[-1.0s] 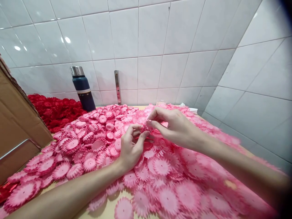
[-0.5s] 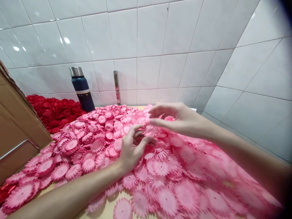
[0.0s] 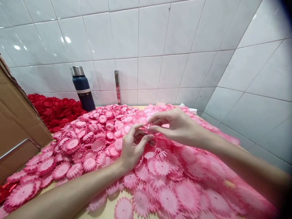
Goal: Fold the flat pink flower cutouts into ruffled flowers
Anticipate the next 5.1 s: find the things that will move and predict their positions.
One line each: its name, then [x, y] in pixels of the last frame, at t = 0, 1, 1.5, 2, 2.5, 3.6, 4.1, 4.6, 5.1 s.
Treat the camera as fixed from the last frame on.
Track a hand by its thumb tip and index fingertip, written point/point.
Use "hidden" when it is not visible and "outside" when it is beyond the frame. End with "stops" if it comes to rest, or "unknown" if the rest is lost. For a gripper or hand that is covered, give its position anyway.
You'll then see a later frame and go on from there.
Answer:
left hand: [152, 136]/[147, 127] [151, 132]/[146, 133] [152, 134]/[147, 134] [149, 133]/[145, 135] [151, 134]/[146, 134] [151, 133]/[147, 133] [147, 130]/[143, 134] [151, 134]/[147, 132] [151, 133]/[147, 129]
right hand: [149, 128]/[147, 130] [152, 125]/[150, 130] [152, 125]/[150, 124] [151, 122]/[152, 127] unknown

